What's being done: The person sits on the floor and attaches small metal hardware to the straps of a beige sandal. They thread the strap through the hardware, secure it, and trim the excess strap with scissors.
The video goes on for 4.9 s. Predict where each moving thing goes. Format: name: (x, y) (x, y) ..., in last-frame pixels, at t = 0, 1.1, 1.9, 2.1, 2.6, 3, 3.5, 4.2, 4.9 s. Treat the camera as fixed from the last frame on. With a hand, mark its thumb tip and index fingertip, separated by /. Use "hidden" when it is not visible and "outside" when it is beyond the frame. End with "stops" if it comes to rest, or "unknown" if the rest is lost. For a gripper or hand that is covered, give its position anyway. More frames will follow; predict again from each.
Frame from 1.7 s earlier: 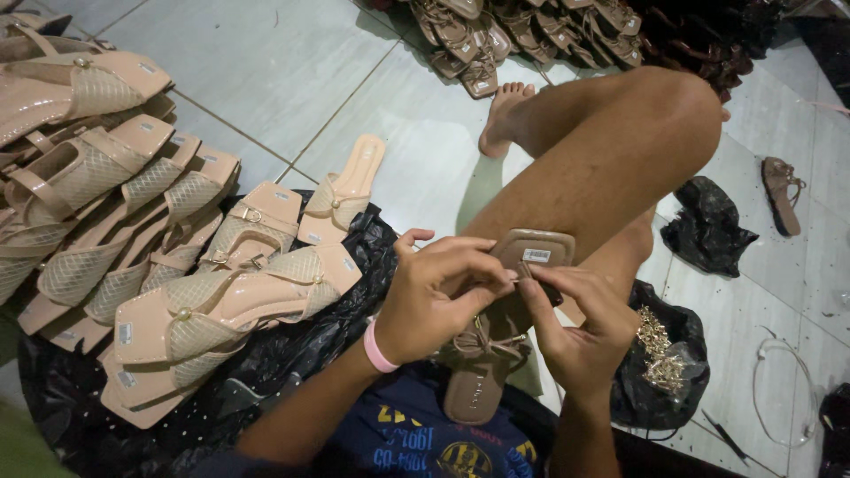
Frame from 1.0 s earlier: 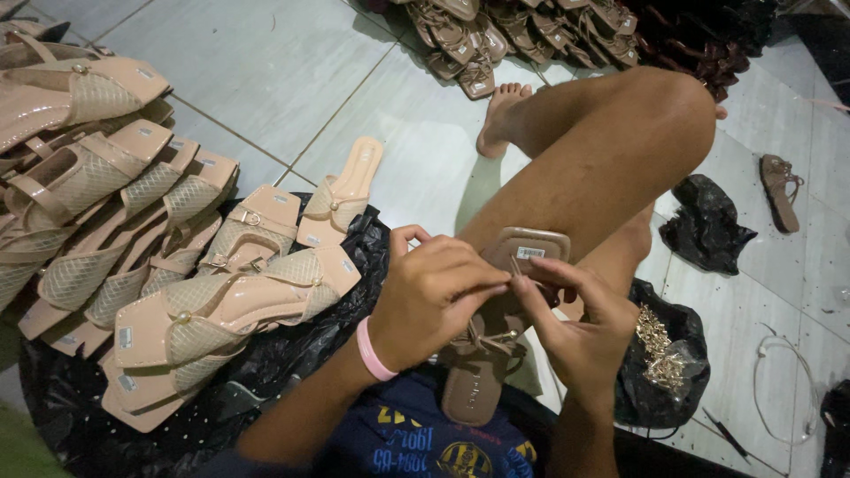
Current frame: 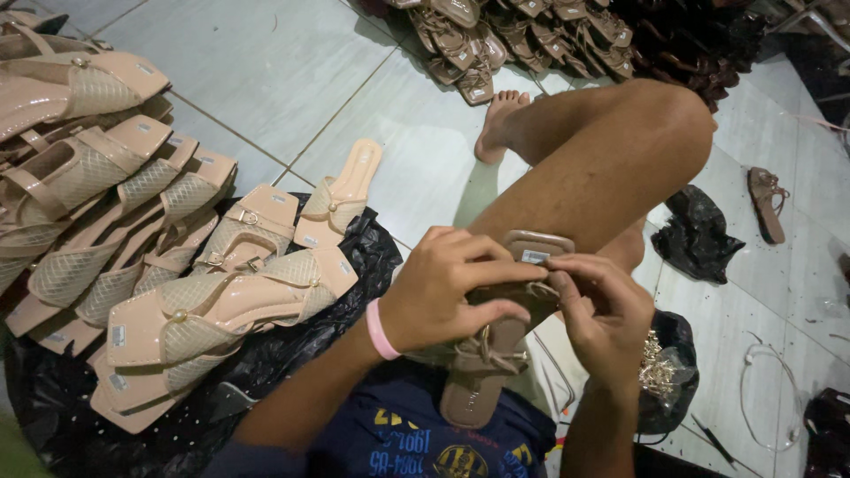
left hand: (522, 321)/(538, 274) (521, 298)/(536, 272) (500, 304)/(528, 278) (507, 303)/(530, 286) (511, 313)/(523, 273) (511, 278)/(514, 271) (498, 251)/(501, 244) (516, 288)/(530, 272) (530, 303)/(537, 279)
right hand: (558, 276)/(558, 264) (539, 291)/(553, 281) (552, 290)/(559, 270) (551, 287)/(556, 272) (570, 280)/(579, 262) (510, 291)/(531, 272) (514, 289)/(541, 277) (549, 291)/(543, 295) (562, 296)/(545, 302)

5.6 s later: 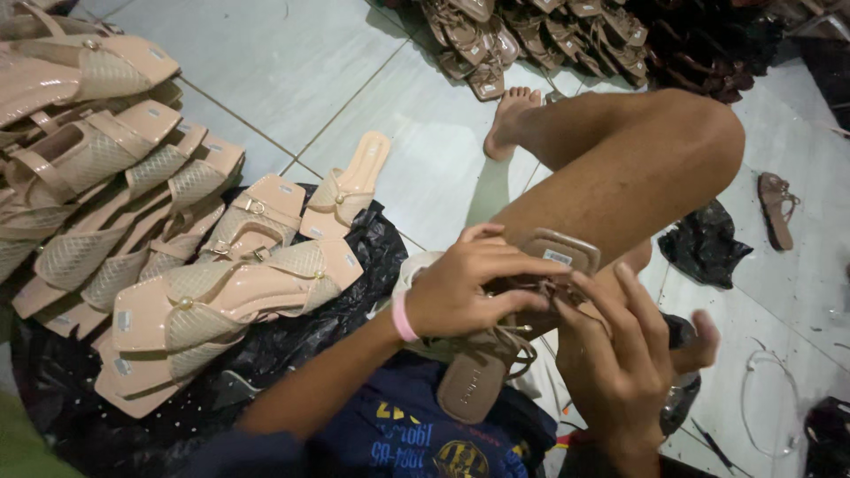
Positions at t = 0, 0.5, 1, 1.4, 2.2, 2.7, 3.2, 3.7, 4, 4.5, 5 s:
left hand: (536, 309)/(557, 276) (535, 300)/(553, 282) (539, 295)/(561, 279) (493, 287)/(536, 253) (485, 273)/(509, 234) (488, 363)/(514, 288) (466, 351)/(516, 290) (471, 353)/(473, 340) (465, 356)/(473, 345) (463, 338)/(473, 336) (472, 359)/(474, 342)
right hand: (569, 302)/(563, 301) (559, 300)/(556, 309) (564, 298)/(563, 312) (569, 288)/(571, 266) (594, 280)/(604, 261) (498, 357)/(524, 320) (502, 350)/(516, 330) (507, 360)/(525, 341) (511, 359)/(529, 337) (511, 359)/(528, 336) (515, 352)/(534, 331)

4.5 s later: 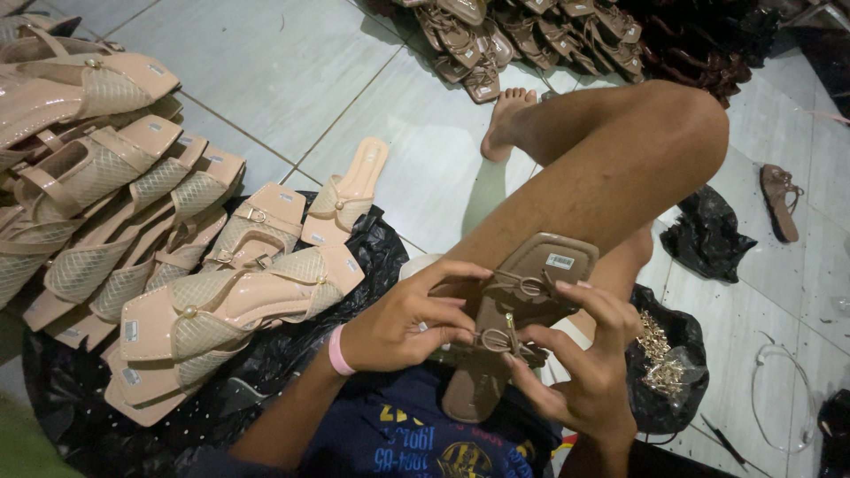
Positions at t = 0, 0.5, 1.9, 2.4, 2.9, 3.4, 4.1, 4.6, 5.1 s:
brown sandal with bow straps: (513, 328) (515, 328) (508, 325) (507, 326) (508, 327) (504, 324) (503, 329) (505, 329) (475, 323)
left hand: (464, 339)/(473, 337) (473, 360)/(474, 343) (495, 287)/(509, 262) (538, 313)/(544, 276) (532, 305)/(535, 277) (500, 288)/(518, 270) (509, 285)/(517, 270) (496, 280)/(509, 259) (445, 280)/(457, 264)
right hand: (512, 359)/(528, 335) (516, 352)/(534, 330) (544, 309)/(578, 280) (554, 298)/(586, 267) (559, 295)/(586, 272) (594, 311)/(621, 293) (642, 331)/(654, 333) (649, 334)/(655, 330) (530, 241)/(529, 233)

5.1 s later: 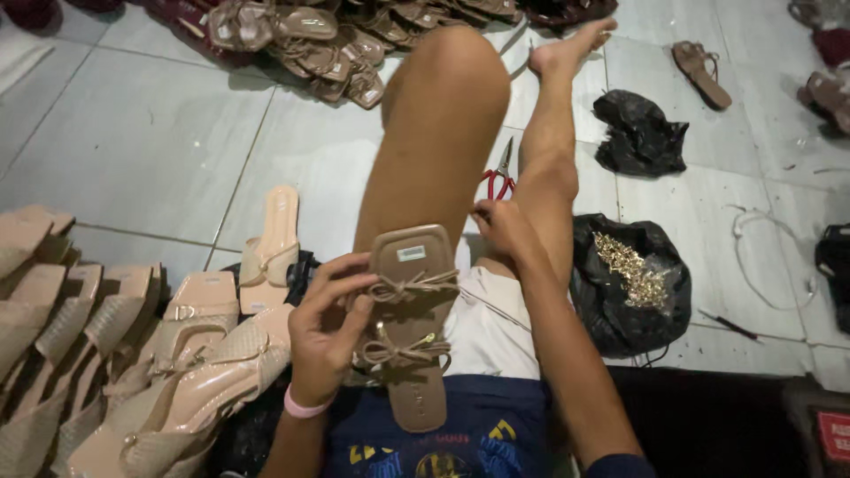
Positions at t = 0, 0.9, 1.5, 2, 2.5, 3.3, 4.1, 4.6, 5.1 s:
brown sandal with bow straps: (413, 327) (405, 329) (429, 322) (428, 332) (428, 330) (437, 322) stops
left hand: (368, 299)/(375, 278) (360, 303)/(364, 283) (396, 280)/(402, 263) (435, 315)/(424, 290) (425, 323)/(429, 306) (420, 258)/(424, 247) (428, 281)/(423, 259) (428, 275)/(428, 263) (424, 281)/(427, 268)
right hand: (473, 214)/(470, 207) (444, 246)/(450, 237) (454, 230)/(452, 218) (484, 287)/(489, 281) (447, 301)/(452, 287) (443, 275)/(446, 255) (447, 275)/(459, 228) (443, 282)/(444, 253) (448, 276)/(444, 256)

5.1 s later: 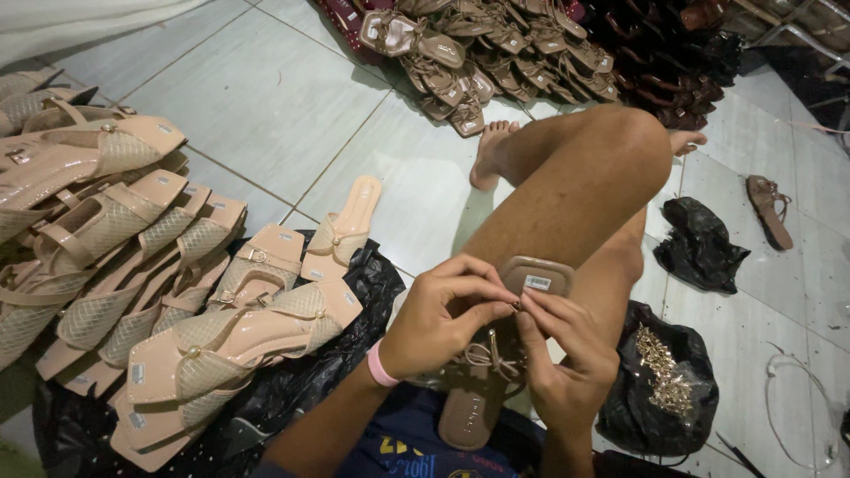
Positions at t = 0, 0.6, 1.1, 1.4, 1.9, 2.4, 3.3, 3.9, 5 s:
small gold metal strap tip: (517, 305) (516, 313) (510, 310) (509, 309) (512, 309) (508, 311) stops
left hand: (504, 310)/(510, 299) (495, 317)/(513, 307) (489, 308)/(496, 298) (497, 319)/(506, 298) (500, 317)/(501, 304) (487, 322)/(492, 293) (491, 327)/(499, 307) (494, 315)/(495, 302) (489, 315)/(489, 306)
right hand: (523, 314)/(528, 295) (520, 315)/(525, 306) (516, 316)/(522, 308) (513, 312)/(520, 302) (513, 312)/(521, 302) (511, 318)/(520, 312) (509, 320)/(519, 314) stops

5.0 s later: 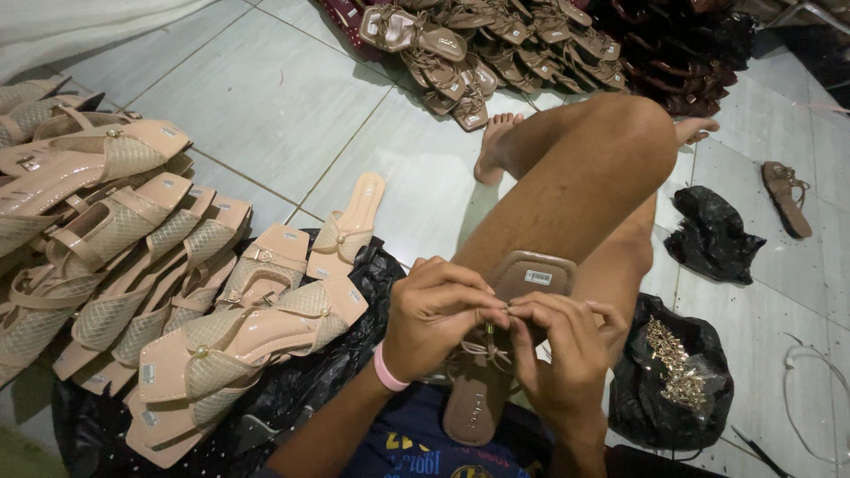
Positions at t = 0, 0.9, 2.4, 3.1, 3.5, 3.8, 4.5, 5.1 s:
left hand: (495, 311)/(494, 301) (491, 305)/(491, 299) (498, 306)/(501, 302) (501, 312)/(499, 307) (503, 306)/(505, 297) (501, 301)/(507, 286) stops

